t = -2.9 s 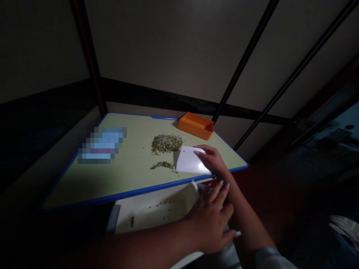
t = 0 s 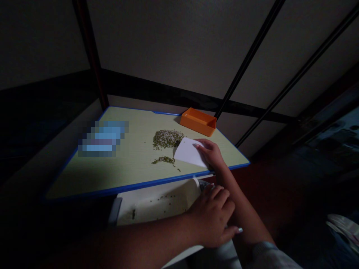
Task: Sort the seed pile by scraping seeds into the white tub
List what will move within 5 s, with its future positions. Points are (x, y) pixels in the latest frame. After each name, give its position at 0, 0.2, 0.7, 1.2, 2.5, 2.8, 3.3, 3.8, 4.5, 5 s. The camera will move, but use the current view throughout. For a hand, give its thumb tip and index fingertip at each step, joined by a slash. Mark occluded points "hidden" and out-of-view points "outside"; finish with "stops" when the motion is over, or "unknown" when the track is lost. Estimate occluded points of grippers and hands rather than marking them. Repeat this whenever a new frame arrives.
white plastic scraper: (190, 152) (190, 153) (190, 154) (190, 154) (185, 155) (185, 155) (183, 158) (183, 159) (181, 161) (182, 164)
left hand: (240, 233)/(231, 209) (240, 233)/(236, 201) (241, 234)/(232, 208) (241, 232)/(240, 200) (243, 233)/(242, 200) unknown
right hand: (195, 145)/(194, 142) (195, 145)/(194, 142) (196, 147)/(194, 143) (195, 147)/(194, 143) (191, 147)/(189, 144) (191, 148)/(189, 144) (188, 149)/(186, 146) (187, 150)/(185, 146) (185, 152)/(183, 148) (185, 154)/(182, 149)

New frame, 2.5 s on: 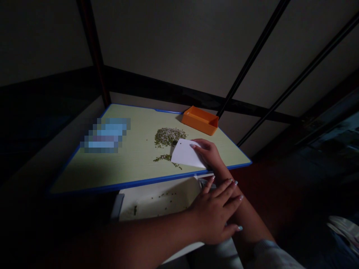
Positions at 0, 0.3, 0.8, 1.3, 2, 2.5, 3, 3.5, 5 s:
white plastic scraper: (187, 153) (187, 154) (185, 156) (184, 157) (183, 160) (183, 162) (184, 155) (176, 154) (185, 148)
right hand: (192, 145)/(191, 142) (192, 146)/(191, 142) (189, 147)/(187, 144) (189, 149)/(187, 145) (187, 150)/(184, 146) (186, 152)/(183, 148) (191, 146)/(190, 143) (184, 145)/(182, 141) (194, 140)/(193, 138)

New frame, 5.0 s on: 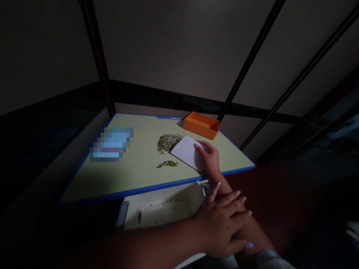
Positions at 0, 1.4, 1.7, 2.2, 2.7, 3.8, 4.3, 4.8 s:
white plastic scraper: (187, 153) (181, 159) (181, 159) (180, 162) (180, 164) (182, 163) (192, 162) (192, 163)
right hand: (196, 145)/(195, 143) (188, 150)/(187, 146) (187, 151)/(186, 147) (186, 152)/(184, 148) (185, 154)/(183, 149) (187, 154)/(186, 149) (197, 154)/(195, 149) (196, 155)/(193, 150)

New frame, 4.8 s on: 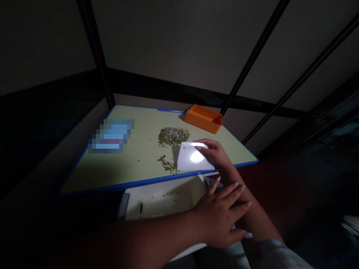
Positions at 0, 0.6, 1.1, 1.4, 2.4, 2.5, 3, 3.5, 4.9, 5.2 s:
white plastic scraper: (193, 157) (189, 158) (184, 157) (184, 158) (185, 161) (186, 159) (181, 160) (185, 158) stops
right hand: (197, 148)/(195, 143) (192, 149)/(190, 143) (189, 148)/(188, 143) (189, 148)/(187, 143) (189, 151)/(186, 145) (190, 150)/(187, 144) (187, 150)/(185, 145) (191, 148)/(189, 144) stops

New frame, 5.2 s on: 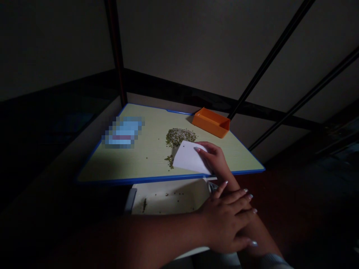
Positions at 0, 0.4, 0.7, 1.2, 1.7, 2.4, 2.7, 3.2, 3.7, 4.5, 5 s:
white plastic scraper: (190, 157) (190, 158) (190, 160) (192, 159) (189, 158) (187, 159) (183, 158) (183, 161) (185, 159) (176, 164) (185, 156)
right hand: (196, 149)/(195, 144) (196, 150)/(194, 145) (195, 151)/(193, 146) (198, 150)/(196, 145) (194, 149)/(193, 146) (192, 150)/(191, 145) (189, 149)/(187, 144) (188, 151)/(186, 146) (192, 150)/(190, 145) (181, 152)/(179, 147) (195, 147)/(200, 151)

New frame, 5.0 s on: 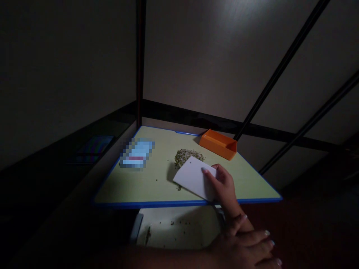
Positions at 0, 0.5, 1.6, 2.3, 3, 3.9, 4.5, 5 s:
white plastic scraper: (195, 179) (212, 183) (207, 189) (206, 188) (195, 177) (199, 181) (197, 182) (198, 178)
left hand: outside/(279, 262) outside outside outside outside outside/(281, 268) stops
right hand: (205, 170)/(210, 174) (219, 188)/(217, 189) (215, 180)/(214, 176) (214, 179)/(213, 175) (203, 168)/(201, 164) (205, 171)/(204, 166) (204, 172)/(202, 168) (206, 169)/(204, 164)

